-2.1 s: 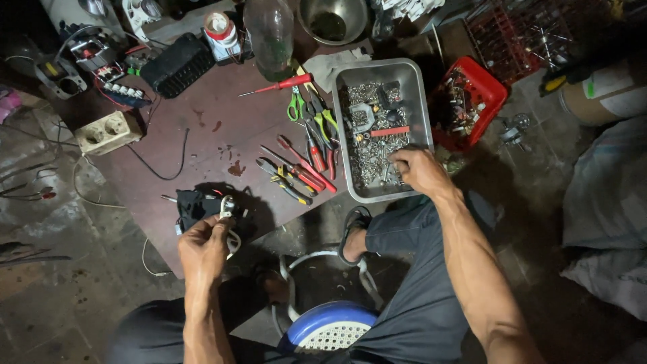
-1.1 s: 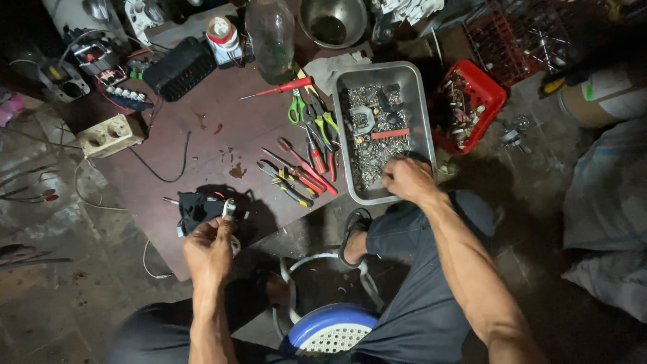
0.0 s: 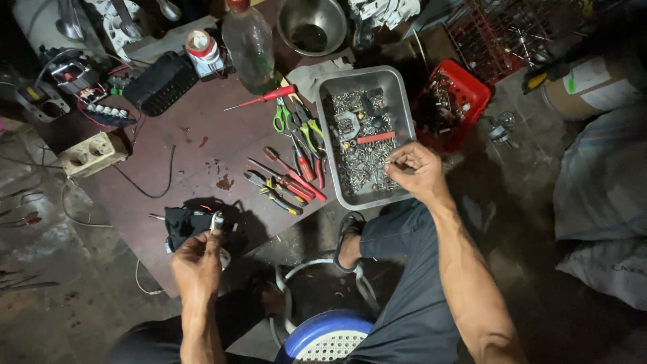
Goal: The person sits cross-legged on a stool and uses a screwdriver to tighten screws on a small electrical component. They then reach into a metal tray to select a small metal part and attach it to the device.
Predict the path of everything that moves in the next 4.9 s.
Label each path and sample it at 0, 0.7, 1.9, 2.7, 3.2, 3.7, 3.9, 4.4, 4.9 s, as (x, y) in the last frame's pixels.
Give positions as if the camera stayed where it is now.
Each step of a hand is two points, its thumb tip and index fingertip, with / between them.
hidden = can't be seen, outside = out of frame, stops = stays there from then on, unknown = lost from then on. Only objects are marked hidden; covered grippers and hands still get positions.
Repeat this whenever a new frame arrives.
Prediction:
right hand: (387, 169)/(391, 160) (421, 147)/(414, 137) (417, 153)/(410, 148) (408, 159)/(401, 152) (399, 183)/(399, 193) (387, 186)/(368, 183) (388, 164)/(375, 148) (393, 168)/(381, 154) (375, 175)/(371, 167)

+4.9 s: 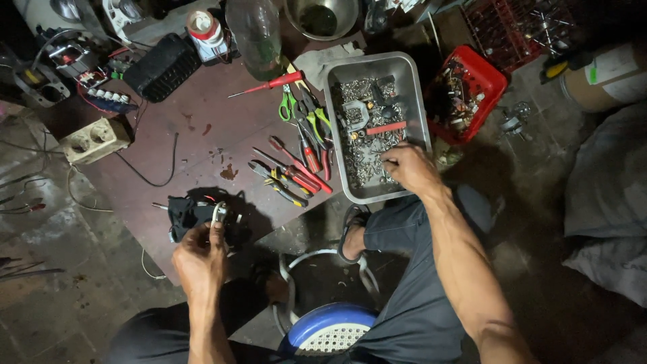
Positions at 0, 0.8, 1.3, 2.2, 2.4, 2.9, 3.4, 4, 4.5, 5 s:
small metal screw: hidden hidden hidden hidden hidden (269, 237) (231, 224) (236, 227) (237, 224) (235, 222)
left hand: (217, 224)/(216, 228) (216, 224)/(215, 226) (216, 225)/(214, 227) (216, 225)/(217, 227) (216, 226)/(218, 227) (226, 227)/(226, 226) (230, 226)/(226, 221) (228, 223)/(226, 221) (229, 225)/(226, 223) (228, 229)/(228, 227)
right hand: (383, 168)/(379, 159) (382, 165)/(380, 156) (370, 153)/(369, 153) (370, 157)/(365, 154) (372, 156)/(367, 153) (271, 230)/(269, 226) (233, 231)/(232, 227) (241, 232)/(241, 224) (239, 227)/(239, 221) (238, 228)/(236, 219)

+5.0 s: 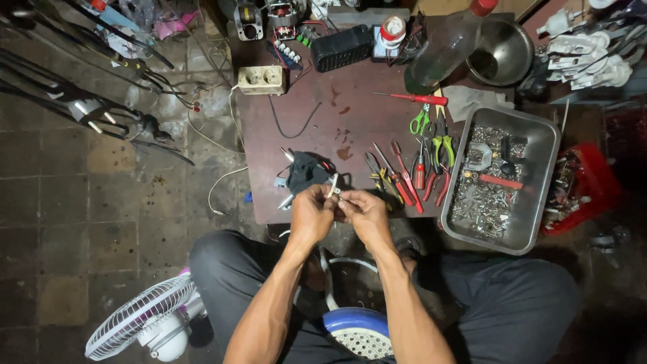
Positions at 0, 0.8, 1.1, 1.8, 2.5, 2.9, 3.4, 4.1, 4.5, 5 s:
small silver fan motor: (317, 173) (317, 173) (317, 173) (322, 188) (327, 179) stops
white power cord with clamp: (334, 188) (333, 187) (335, 188) (328, 208) (314, 215) (307, 214) (318, 201) (325, 196) stops
red-handled long screwdriver: (395, 176) (395, 176) (395, 176) (395, 176) (395, 176) (395, 176) (395, 176) (389, 165) (393, 168) (368, 226)
left hand: (341, 199)/(340, 197) (331, 197)/(335, 198) (332, 200)/(337, 200) (304, 190)/(314, 168) (312, 195)/(312, 171) (315, 194)/(308, 183) (326, 215)/(297, 172) (325, 205)/(299, 173) stops
right hand: (339, 203)/(340, 195) (337, 196)/(337, 191) (337, 198)/(342, 186) (338, 201)/(331, 199) (323, 210)/(323, 208) (316, 209)/(319, 206) (325, 199)/(333, 197) (397, 193)/(395, 176) (396, 191)/(397, 176) (371, 240)/(362, 224)

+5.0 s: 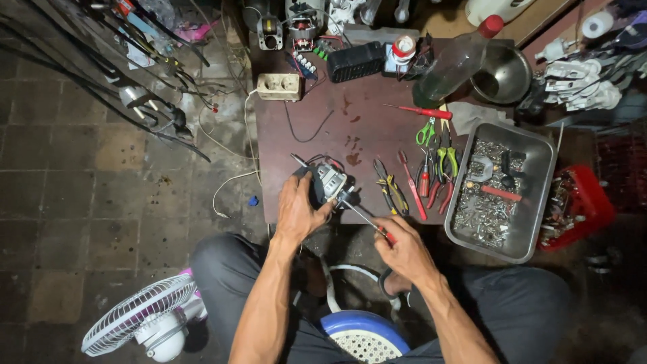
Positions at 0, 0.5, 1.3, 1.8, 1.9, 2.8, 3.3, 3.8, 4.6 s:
black cloth rag: (314, 185) (314, 183) (314, 185) (314, 187) (314, 186) (314, 185) (314, 183) (315, 183) (319, 171)
left hand: (334, 206)/(310, 175) (333, 206)/(311, 174) (337, 209)/(311, 172) (336, 207)/(311, 172) (336, 207)/(311, 172) (336, 207)/(311, 171) (336, 206)/(311, 167) (338, 213)/(312, 169) (348, 207)/(310, 158)
right hand: (378, 239)/(370, 223) (372, 235)/(362, 221) (364, 233)/(360, 220) (366, 220)/(365, 226) (356, 240)/(370, 227) (357, 234)/(368, 228) (362, 227)/(366, 232) (363, 222)/(362, 235) (357, 229)/(364, 219)

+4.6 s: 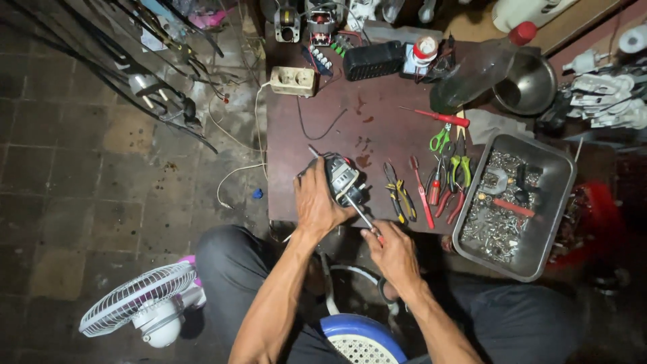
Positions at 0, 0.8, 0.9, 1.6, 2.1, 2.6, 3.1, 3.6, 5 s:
black cloth rag: (329, 171) (328, 172) (326, 171) (328, 170) (327, 171) (321, 178) (282, 163) (355, 290) (368, 293)
white power cord with clamp: (345, 190) (345, 191) (344, 191) (346, 189) (345, 188) (340, 203) stops
red-handled long screwdriver: (372, 226) (361, 216) (360, 216) (359, 209) (370, 230) (414, 173) (416, 177) (411, 189) (411, 189)
small grey capacitor with wires: hidden hidden hidden hidden hidden hidden hidden (298, 192) (302, 145)
left hand: (356, 211)/(321, 157) (356, 209)/(326, 161) (355, 207)/(325, 161) (353, 208)/(326, 160) (353, 209)/(325, 161) (322, 181)/(314, 166) (267, 165)/(262, 158) (345, 268)/(333, 292) (294, 149)/(297, 147)
right hand: (363, 234)/(371, 224) (363, 214)/(368, 229) (364, 216)/(365, 236) (358, 206)/(362, 220) (355, 203)/(356, 220) (417, 187)/(416, 184) (414, 187)/(422, 182) (354, 293)/(349, 275) (362, 281)/(370, 278)

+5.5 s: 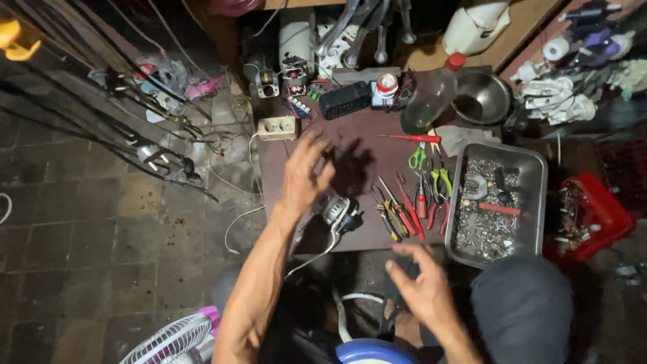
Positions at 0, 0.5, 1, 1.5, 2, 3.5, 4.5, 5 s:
small silver fan motor: (335, 209) (335, 209) (338, 206) (338, 206) (338, 205) (316, 195) (347, 234) (344, 223)
black cloth rag: (402, 275) (387, 262) (401, 248) (390, 251) (387, 251) (374, 250) (376, 249) (365, 241)
white power cord with clamp: (335, 232) (335, 232) (335, 232) (335, 232) (335, 232) hidden (318, 239) (321, 235)
small grey capacitor with wires: (320, 165) (374, 249) (400, 235) (384, 237) (384, 236) (361, 237) (359, 229) (352, 220)
left hand: (334, 162)/(329, 140) (375, 265)/(369, 241) (356, 237)/(316, 196) (355, 235)/(317, 200) (358, 240)/(321, 204) (328, 217)/(308, 201) (338, 223)/(342, 208) (342, 204)/(339, 189)
right hand: (391, 266)/(394, 251) (377, 240)/(380, 238) (398, 234)/(400, 228) (389, 233)/(392, 227) (387, 235)/(389, 229) (367, 234)/(365, 222) (371, 235)/(373, 227) (360, 224)/(366, 209)

